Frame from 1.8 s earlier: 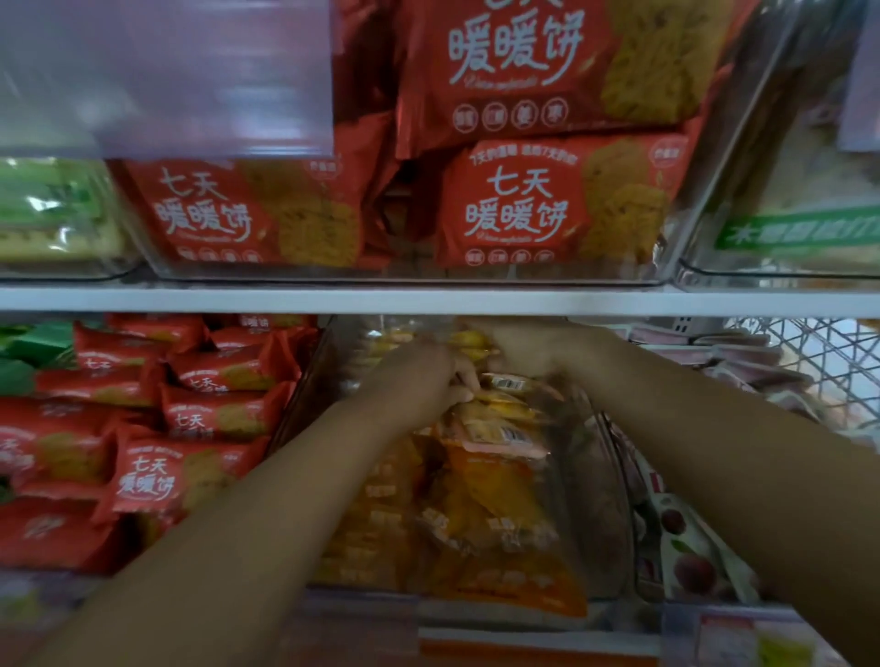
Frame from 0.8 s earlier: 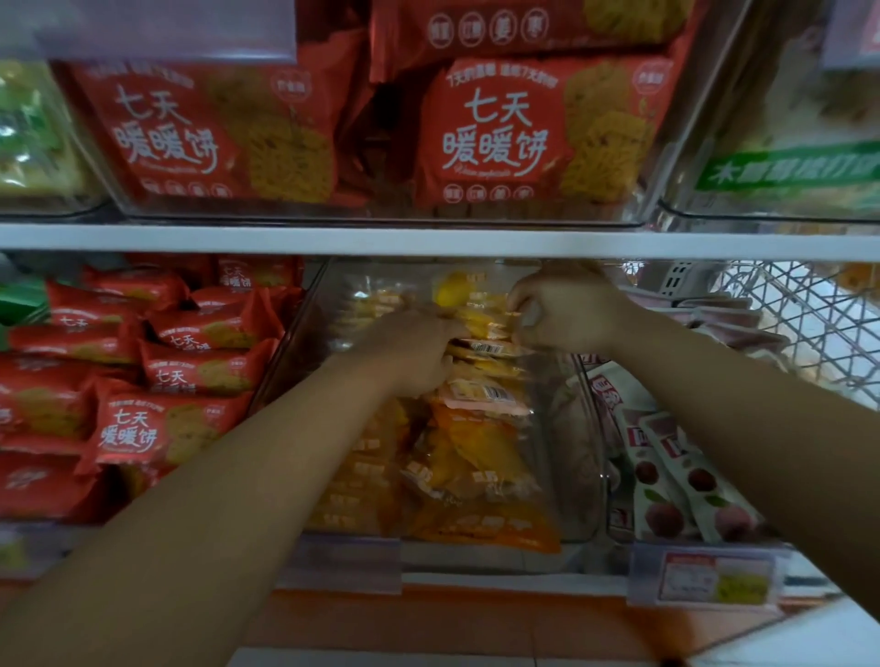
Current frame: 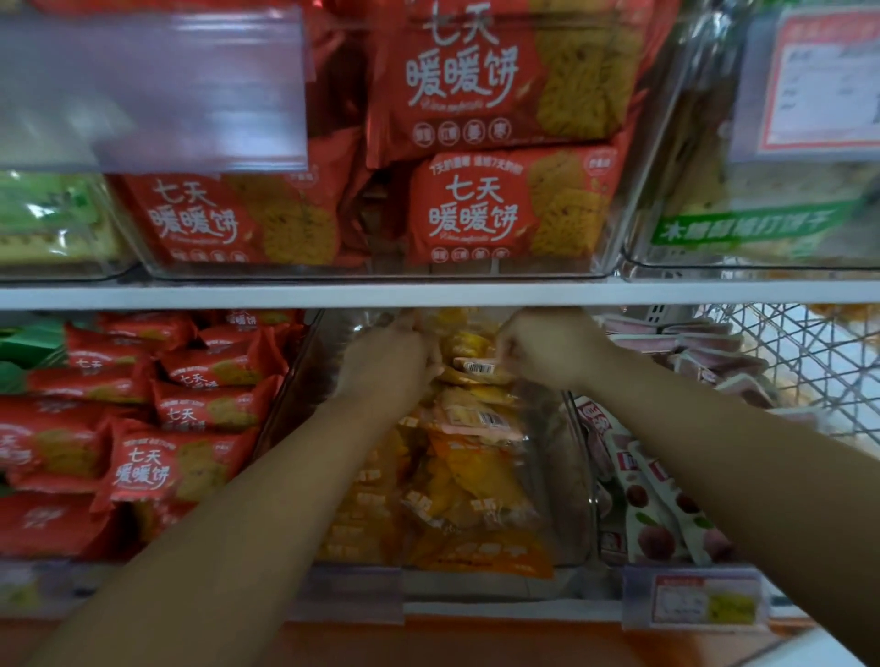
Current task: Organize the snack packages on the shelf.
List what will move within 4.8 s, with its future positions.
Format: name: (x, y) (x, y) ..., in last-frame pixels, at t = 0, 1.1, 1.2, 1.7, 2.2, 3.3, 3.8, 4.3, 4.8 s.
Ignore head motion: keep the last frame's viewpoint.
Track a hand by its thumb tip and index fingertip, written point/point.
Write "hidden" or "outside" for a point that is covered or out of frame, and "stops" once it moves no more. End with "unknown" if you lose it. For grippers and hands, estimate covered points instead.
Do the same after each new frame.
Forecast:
orange dried mango packet: (474, 366) (513, 356) (510, 353) (475, 357) (469, 357) (474, 356) (482, 346) hidden hidden
orange dried mango packet: (476, 419) (476, 419) (476, 419) (476, 419) (476, 419) (476, 419) (475, 386) (487, 359) (484, 355)
left hand: (444, 356)/(441, 355) (444, 326)/(447, 330) (437, 330)/(447, 324) (445, 339)/(451, 325) (447, 337)/(480, 319) (452, 391)/(469, 314) (475, 370)/(484, 356) (468, 338)/(471, 324) (471, 360)/(467, 329)
right hand: (496, 353)/(492, 356) (519, 346)/(542, 362) (518, 338)/(546, 358) (502, 353)/(504, 333) (494, 406)/(490, 386) (490, 328)/(493, 322) (492, 329)/(492, 330) (498, 335)/(499, 315) (492, 330)/(493, 300)

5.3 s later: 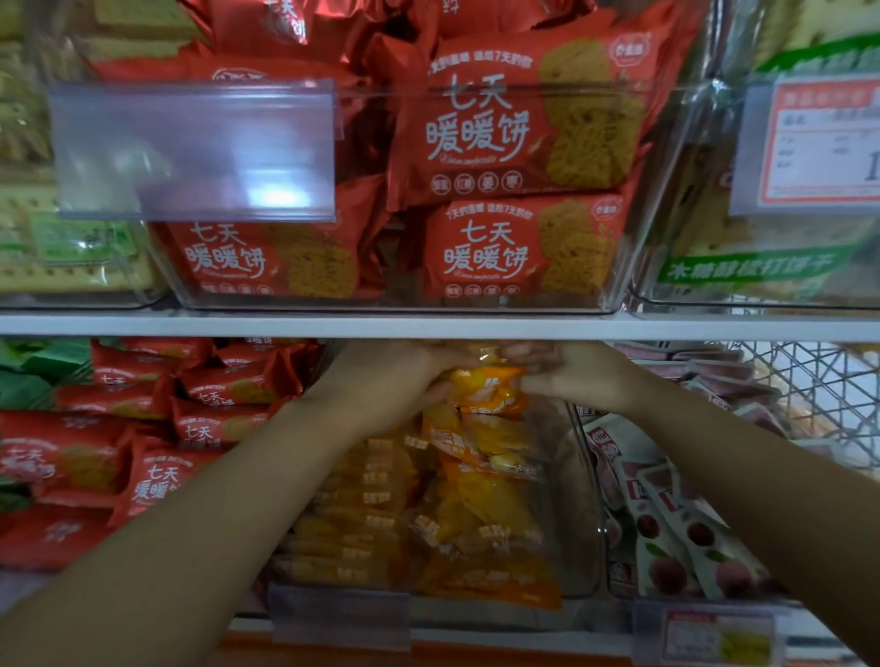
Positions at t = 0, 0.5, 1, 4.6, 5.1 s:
left hand: (452, 391)/(481, 356) (473, 403)/(481, 388) (485, 376)/(477, 355) unknown
right hand: (507, 384)/(496, 352) (500, 409)/(490, 366) (515, 377)/(521, 376) unknown

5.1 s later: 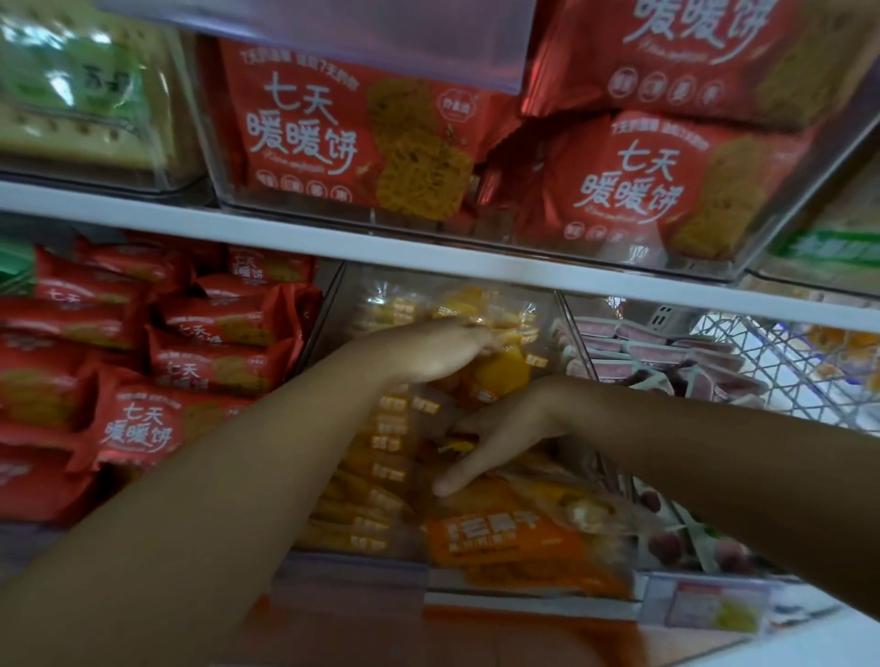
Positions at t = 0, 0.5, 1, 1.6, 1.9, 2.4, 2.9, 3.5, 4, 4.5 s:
orange dried mango packet: (577, 506) (577, 506) (544, 479) (506, 413) (501, 371) (492, 370) (493, 374) hidden hidden hidden
orange dried mango packet: (492, 520) (492, 520) (492, 520) (492, 520) (492, 520) (531, 468) (513, 480) (530, 423) (515, 380) (507, 388)

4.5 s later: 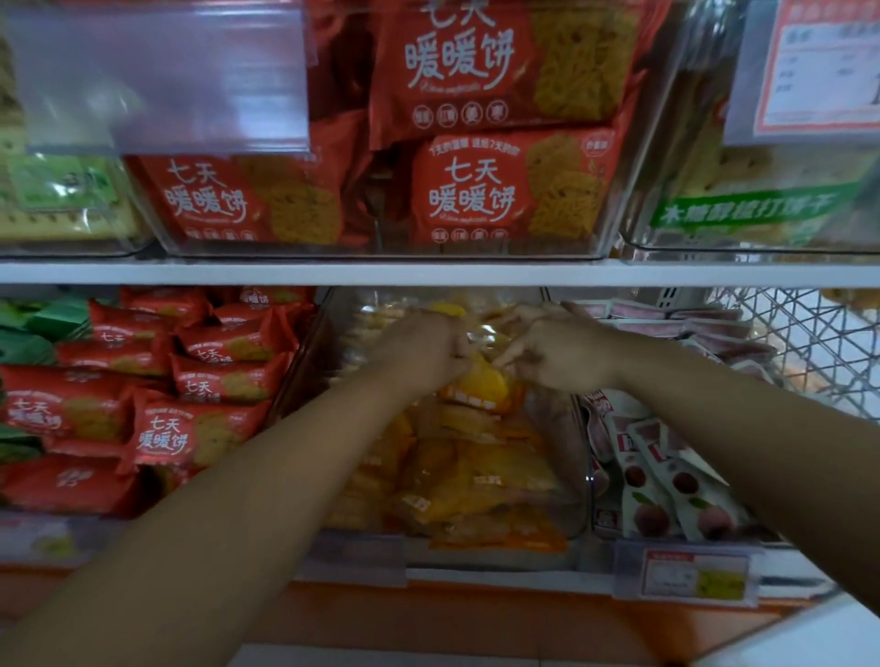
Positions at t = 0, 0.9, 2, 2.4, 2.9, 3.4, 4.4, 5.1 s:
orange dried mango packet: (481, 377) (476, 383) (497, 395) (489, 391) (492, 363) (478, 358) hidden hidden
orange dried mango packet: (481, 476) (481, 476) (481, 476) (481, 476) (455, 452) (483, 433) (483, 391) (481, 371)
orange dried mango packet: hidden hidden hidden hidden hidden (459, 453) (459, 453) (492, 448)
left hand: (468, 359)/(464, 357) (452, 346)/(463, 344) (460, 348)/(462, 362) (461, 382)/(468, 356) (476, 368)/(464, 360) (469, 364)/(458, 355) (462, 387)/(503, 384) (487, 455)/(472, 437)
right hand: (503, 364)/(481, 365) (502, 412)/(499, 396) (539, 369)/(515, 365) (493, 367)/(477, 369) (476, 469)/(421, 418) (485, 444)/(480, 408) (490, 392)/(472, 301) (490, 387)/(472, 311)

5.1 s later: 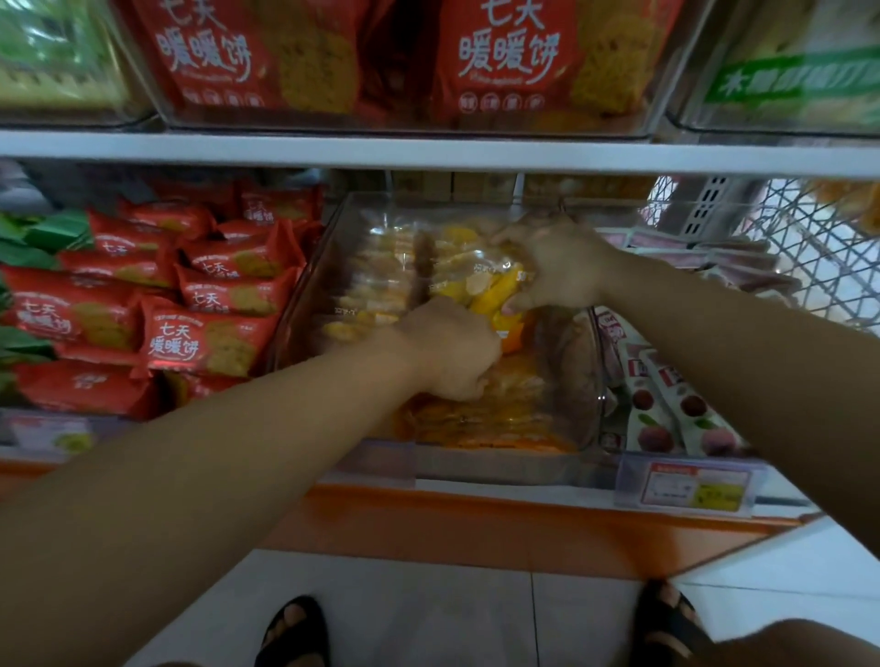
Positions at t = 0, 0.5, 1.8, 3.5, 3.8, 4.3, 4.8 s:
orange dried mango packet: (492, 296) (501, 276) (504, 281) hidden hidden hidden hidden
orange dried mango packet: (500, 371) (473, 335) (459, 338) (477, 306) (478, 292) hidden hidden
orange dried mango packet: (484, 418) (484, 418) (484, 418) (469, 396) (467, 387) (477, 357) (470, 355)
left hand: (495, 378)/(480, 362) (485, 310)/(485, 316) (481, 304)/(479, 302) (464, 324)/(462, 302) (469, 331)/(484, 335) (467, 335)/(466, 334) (459, 327)/(463, 329)
right hand: (500, 313)/(485, 235) (502, 310)/(483, 236) (517, 376)/(502, 366) (508, 398)/(506, 390) (500, 376)/(505, 381) (500, 338)/(491, 338) (501, 366)/(511, 370)

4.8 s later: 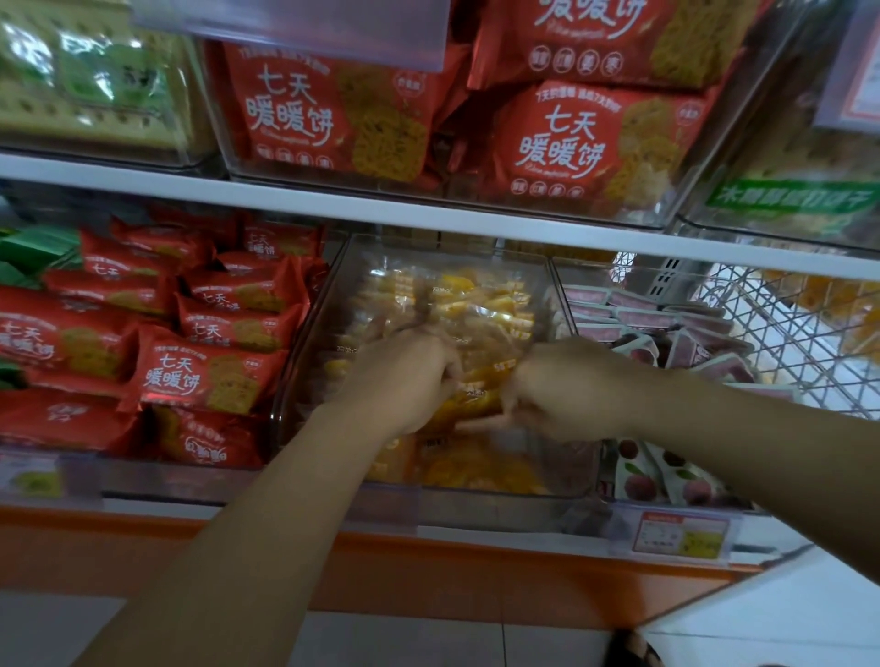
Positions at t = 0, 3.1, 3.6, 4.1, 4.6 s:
orange dried mango packet: (484, 469) (505, 476) (507, 473) (515, 474) (505, 496)
left hand: (463, 372)/(465, 373) (470, 395)/(478, 373) (494, 440)/(489, 416) (495, 442)/(490, 429) (496, 393)/(487, 391)
right hand: (504, 411)/(512, 416) (470, 478)/(461, 461) (506, 473)/(499, 472) (528, 431)/(509, 430) (507, 445)/(507, 456)

